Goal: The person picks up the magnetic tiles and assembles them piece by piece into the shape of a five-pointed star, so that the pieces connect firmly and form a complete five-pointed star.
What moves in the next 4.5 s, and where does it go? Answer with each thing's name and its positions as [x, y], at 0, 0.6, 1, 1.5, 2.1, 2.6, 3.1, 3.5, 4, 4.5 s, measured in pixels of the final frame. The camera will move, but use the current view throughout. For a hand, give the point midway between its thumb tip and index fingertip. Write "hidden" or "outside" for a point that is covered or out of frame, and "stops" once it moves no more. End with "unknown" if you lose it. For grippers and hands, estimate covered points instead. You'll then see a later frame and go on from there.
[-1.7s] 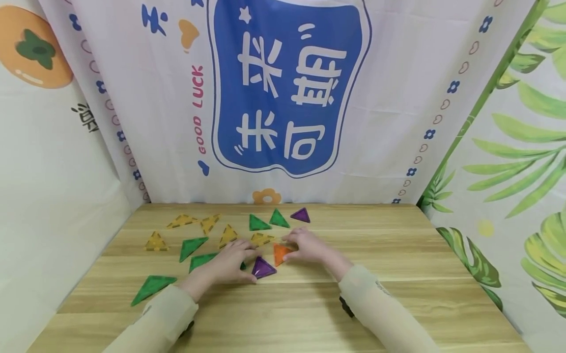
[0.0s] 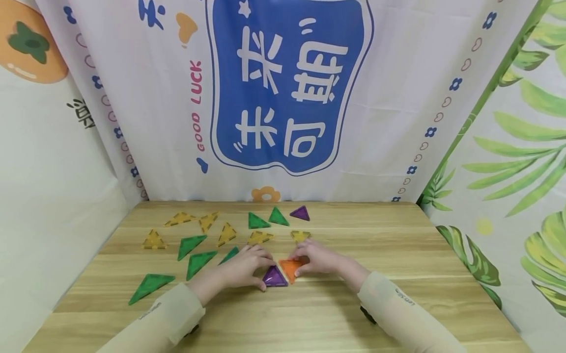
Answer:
yellow triangle tile: [301, 236] [301, 236] [301, 236] [301, 236] [305, 238] [311, 244] [317, 260] [315, 275] [306, 277] [305, 277]
right hand: [283, 268] [282, 270] [289, 254] [292, 236] [303, 239] [308, 240] [309, 252] [303, 264] [296, 265] [293, 264]

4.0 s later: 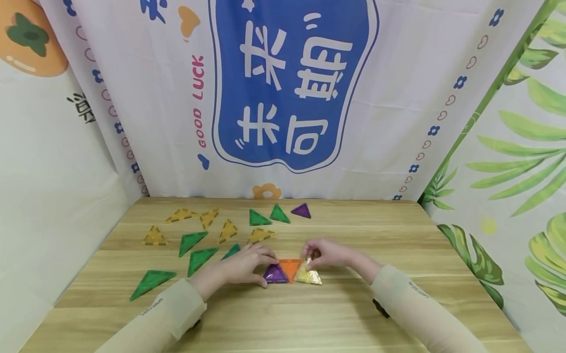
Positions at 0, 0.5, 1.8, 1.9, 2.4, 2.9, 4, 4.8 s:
purple triangle tile: [302, 211] [302, 211] [304, 215] [304, 218] [313, 230] [321, 241] [324, 241] [325, 250]
right hand: [297, 263] [294, 262] [301, 230] [303, 232] [312, 241] [317, 246] [317, 240] [319, 239]

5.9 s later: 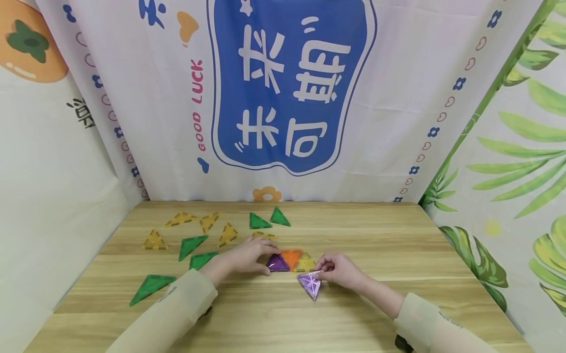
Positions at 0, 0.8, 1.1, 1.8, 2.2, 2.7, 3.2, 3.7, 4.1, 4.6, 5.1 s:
teal triangle tile: [233, 256] [233, 256] [233, 256] [233, 256] [236, 261] [235, 262] [241, 265] [264, 278] [275, 281] [279, 284] [280, 281]
left hand: [268, 262] [268, 262] [269, 262] [243, 255] [230, 257] [228, 260] [234, 255] [252, 266] [262, 271] [265, 276] [265, 275]
right hand: [308, 275] [307, 274] [300, 268] stops

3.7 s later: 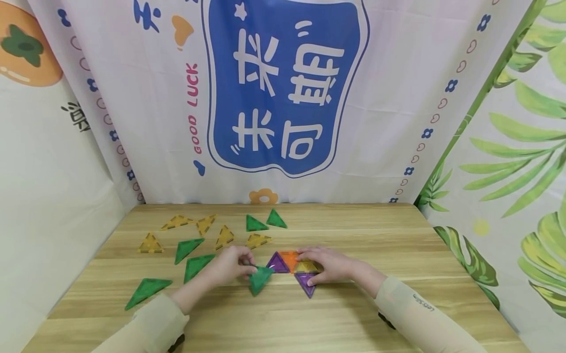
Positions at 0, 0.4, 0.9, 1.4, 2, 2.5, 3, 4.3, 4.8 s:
purple triangle tile: [278, 265] [278, 265] [278, 265] [278, 265] [278, 265] [294, 267] [312, 268] [320, 271] [320, 271]
orange triangle tile: [290, 259] [290, 259] [290, 259] [290, 259] [290, 259] [307, 261] [325, 262] [332, 263] [332, 263]
yellow triangle tile: [305, 267] [305, 267] [305, 267] [305, 267] [305, 267] [324, 270] [342, 270] [347, 270] [347, 270]
purple triangle tile: [307, 282] [307, 282] [307, 282] [307, 282] [307, 282] [326, 286] [345, 286] [354, 287] [354, 287]
teal triangle tile: [260, 279] [271, 282] [275, 286] [277, 283] [277, 282] [295, 286] [315, 287] [323, 289] [323, 289]
left hand: [248, 268] [258, 273] [261, 278] [262, 277] [257, 267] [242, 240] stops

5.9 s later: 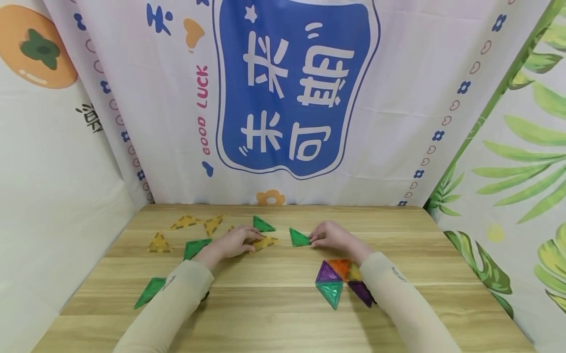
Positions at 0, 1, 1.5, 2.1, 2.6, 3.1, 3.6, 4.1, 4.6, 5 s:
green triangle tile: [299, 238] [302, 249] [302, 249] [303, 251] [310, 247] [308, 244] [305, 240] [313, 240] [319, 241] [324, 241]
yellow triangle tile: [265, 242] [265, 243] [265, 243] [273, 241] [287, 239] [295, 234] [298, 232] [303, 233] [308, 234] [313, 234]
right hand: [302, 244] [295, 247] [296, 248] [299, 248] [306, 243] [305, 240] [302, 237] [309, 237] [316, 237] [321, 237]

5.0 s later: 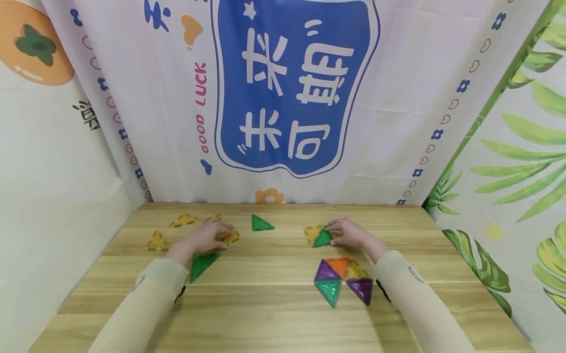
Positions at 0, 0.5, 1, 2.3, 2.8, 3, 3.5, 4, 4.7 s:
yellow triangle tile: [231, 235] [230, 237] [230, 237] [232, 237] [237, 235] [245, 233] [246, 233] [256, 233] [269, 240]
green triangle tile: [260, 225] [260, 225] [260, 225] [267, 242] [269, 255] stops
left hand: [224, 239] [223, 239] [223, 239] [223, 240] [230, 237] [236, 235] [237, 231] [241, 231] [254, 241]
right hand: [320, 236] [299, 231] [266, 234] [279, 249] [285, 259] [285, 258] [274, 254] [267, 257] [270, 250]

